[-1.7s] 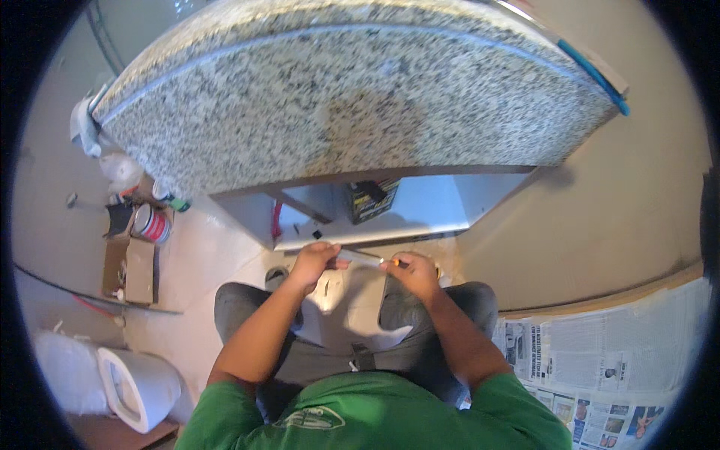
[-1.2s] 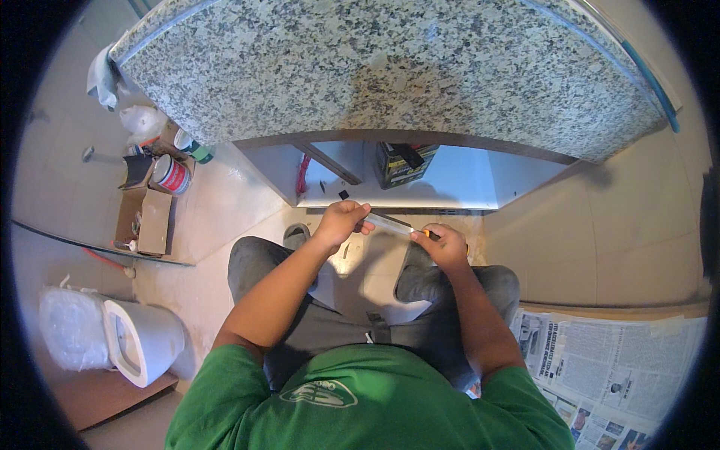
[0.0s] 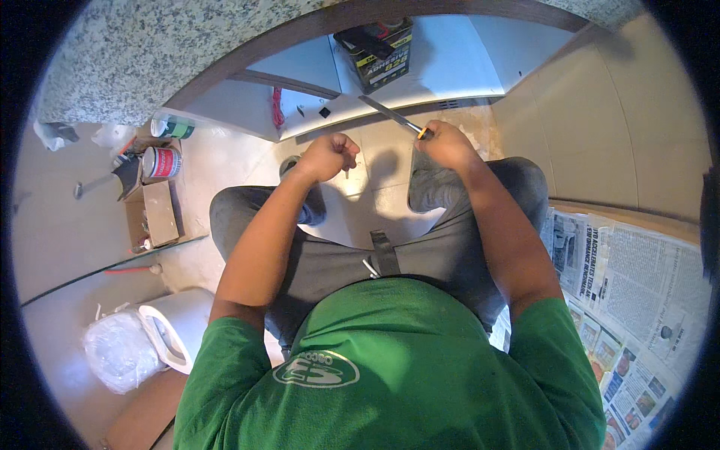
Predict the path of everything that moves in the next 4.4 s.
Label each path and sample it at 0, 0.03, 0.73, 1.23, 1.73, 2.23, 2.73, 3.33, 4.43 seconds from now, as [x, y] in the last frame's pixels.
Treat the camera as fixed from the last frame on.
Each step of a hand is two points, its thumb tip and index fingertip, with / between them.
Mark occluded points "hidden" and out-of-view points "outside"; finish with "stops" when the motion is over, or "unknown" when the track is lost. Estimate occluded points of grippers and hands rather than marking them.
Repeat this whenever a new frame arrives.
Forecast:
small black chisel tip cap: [324, 111] [324, 111] [324, 111] [323, 105] [322, 103] [321, 100] [298, 116] [320, 119] [324, 118]
left hand: [352, 160]/[355, 154] [352, 161]/[355, 155] [326, 118]/[317, 120] [333, 115]/[327, 109] [328, 114]/[325, 109] [324, 96]/[329, 96] [287, 112]/[298, 101] [313, 104]/[325, 106] [319, 104]/[331, 104]
right hand: [417, 144]/[426, 140] [418, 144]/[427, 139] [415, 143]/[426, 137] [409, 150]/[419, 145] [408, 146]/[417, 136] [409, 138]/[415, 125] [411, 134]/[414, 123] [413, 140]/[412, 130] [411, 142]/[411, 130]

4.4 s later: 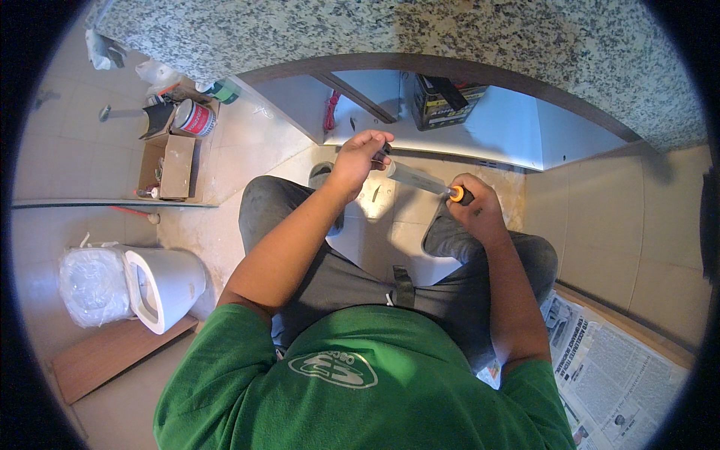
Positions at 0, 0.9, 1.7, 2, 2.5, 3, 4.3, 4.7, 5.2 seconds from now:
small black chisel tip cap: [382, 152] [372, 151] [374, 177] [374, 175] [373, 178] [374, 159] [386, 137] stops
left hand: [381, 136]/[392, 139] [371, 132]/[378, 142] [392, 161]/[405, 164] [391, 159]/[404, 163] [391, 155]/[401, 163] [378, 127]/[403, 150] [377, 125]/[391, 122] stops

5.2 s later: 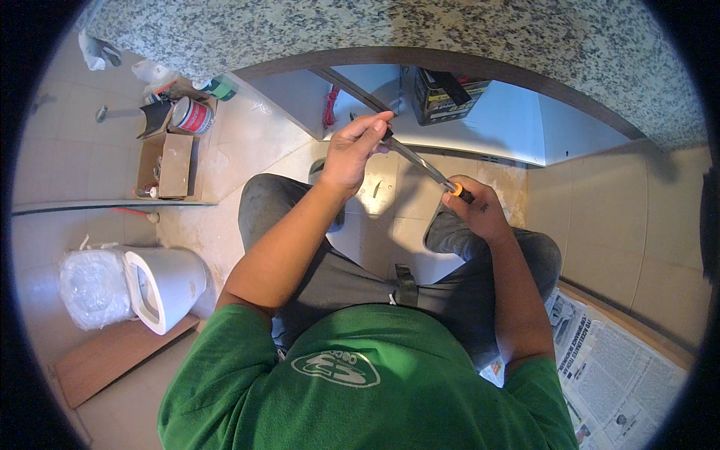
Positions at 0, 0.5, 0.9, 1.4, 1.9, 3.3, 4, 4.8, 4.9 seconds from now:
chisel with black and orange handle: [446, 181] [448, 181] [450, 177] [453, 177] [446, 186] [508, 160] [535, 85] [530, 66] [529, 65]
small black chisel tip cap: [386, 133] [390, 136] [392, 136] [386, 139] [381, 146] [382, 153] stops
left hand: [382, 124]/[391, 118] [385, 128]/[393, 121] [388, 132]/[393, 121] [385, 141]/[394, 129] [408, 146]/[408, 145] [403, 156]/[406, 155] [402, 159]/[404, 155] stops
right hand: [445, 195]/[450, 192] [446, 195]/[450, 190] [450, 192]/[457, 182] [449, 194]/[458, 187] [436, 207]/[455, 198] [491, 170]/[523, 115] [509, 86]/[563, 21] [516, 65]/[552, 6] [518, 60]/[549, 7]

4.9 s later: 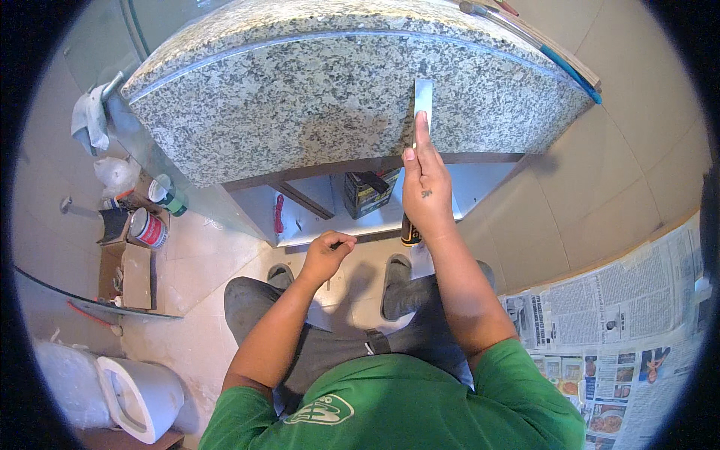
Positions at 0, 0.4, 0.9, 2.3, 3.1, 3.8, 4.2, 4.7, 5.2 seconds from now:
chisel with black and orange handle: [417, 153] [419, 155] [412, 156] [421, 155] [427, 159] [427, 168] [426, 171] [420, 183] [444, 261]
right hand: [411, 152]/[423, 114] [408, 155]/[419, 116] [402, 155]/[416, 119] [413, 156]/[426, 122] [419, 158]/[431, 126] [419, 164]/[432, 132] [418, 167]/[430, 136] [414, 182]/[425, 153] [456, 244]/[429, 213]

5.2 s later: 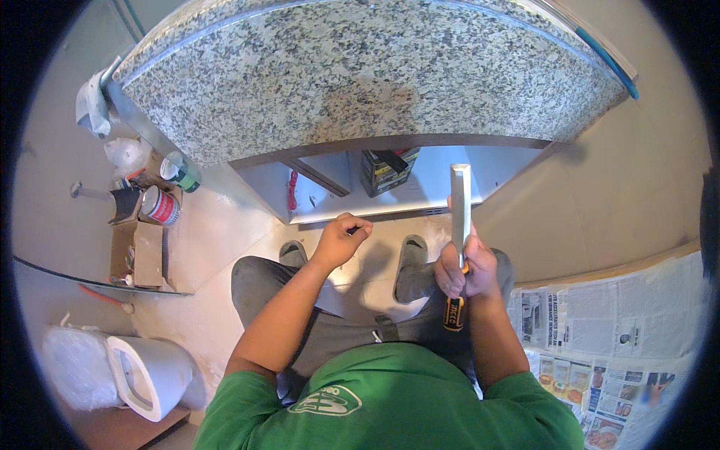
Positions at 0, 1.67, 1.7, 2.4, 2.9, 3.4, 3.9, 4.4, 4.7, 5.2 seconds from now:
chisel with black and orange handle: [461, 252] [435, 272] [435, 272] [391, 260] [386, 261] [386, 260] [396, 257] stops
small black chisel tip cap: [352, 229] [352, 231] [352, 232] [349, 222] [341, 218] [341, 217] [338, 208] [348, 209] [351, 212] [355, 215]
left hand: [368, 230]/[368, 227] [362, 228]/[360, 235] [363, 228]/[360, 236] [367, 226]/[371, 216] [363, 218]/[362, 215] [362, 216]/[358, 216] [335, 200]/[344, 194] [341, 201]/[345, 194] [346, 204]/[350, 194] [351, 208]/[352, 196]
right hand: [476, 236]/[448, 199] [448, 251]/[426, 250] [446, 251]/[425, 250] [378, 252]/[380, 253] [372, 256]/[374, 255] [373, 258]/[374, 253] [384, 251]/[385, 250] [384, 250]/[381, 246] stops

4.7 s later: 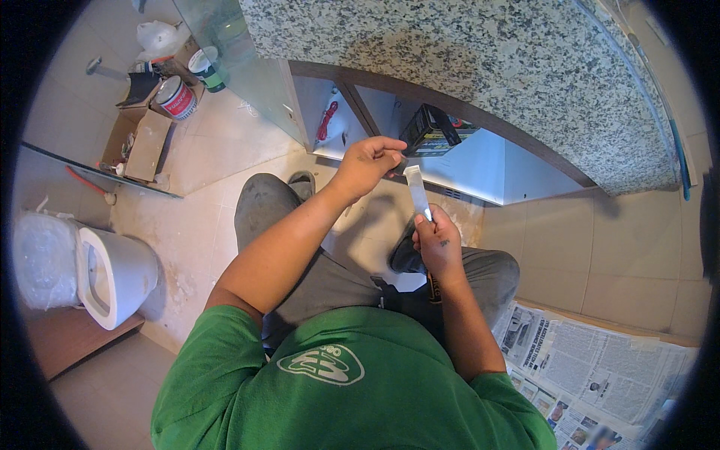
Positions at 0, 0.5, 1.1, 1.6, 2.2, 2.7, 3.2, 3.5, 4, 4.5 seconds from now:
chisel with black and orange handle: [425, 225] [423, 227] [427, 229] [431, 227] [430, 229] [416, 232] [418, 234] [418, 235] [414, 237] [412, 244]
small black chisel tip cap: [398, 165] [401, 171] [408, 172] [411, 167] [413, 172] [405, 172] [409, 179] [409, 181] [407, 184] [403, 183]
left hand: [398, 156]/[403, 147] [401, 161]/[404, 149] [409, 167]/[410, 157] [411, 173]/[404, 179] [414, 177]/[415, 175] [406, 170]/[416, 172] [408, 178]/[417, 178] [409, 183]/[419, 184] [407, 185]/[415, 185] [405, 182]/[413, 182]
right hand: [418, 218]/[414, 213] [416, 220]/[410, 216] [419, 220]/[414, 215] [422, 219]/[417, 213] [422, 224]/[416, 219] [411, 228]/[402, 219] [409, 223]/[399, 217] [409, 225]/[400, 221] [403, 226]/[397, 225] [401, 256]/[400, 250]

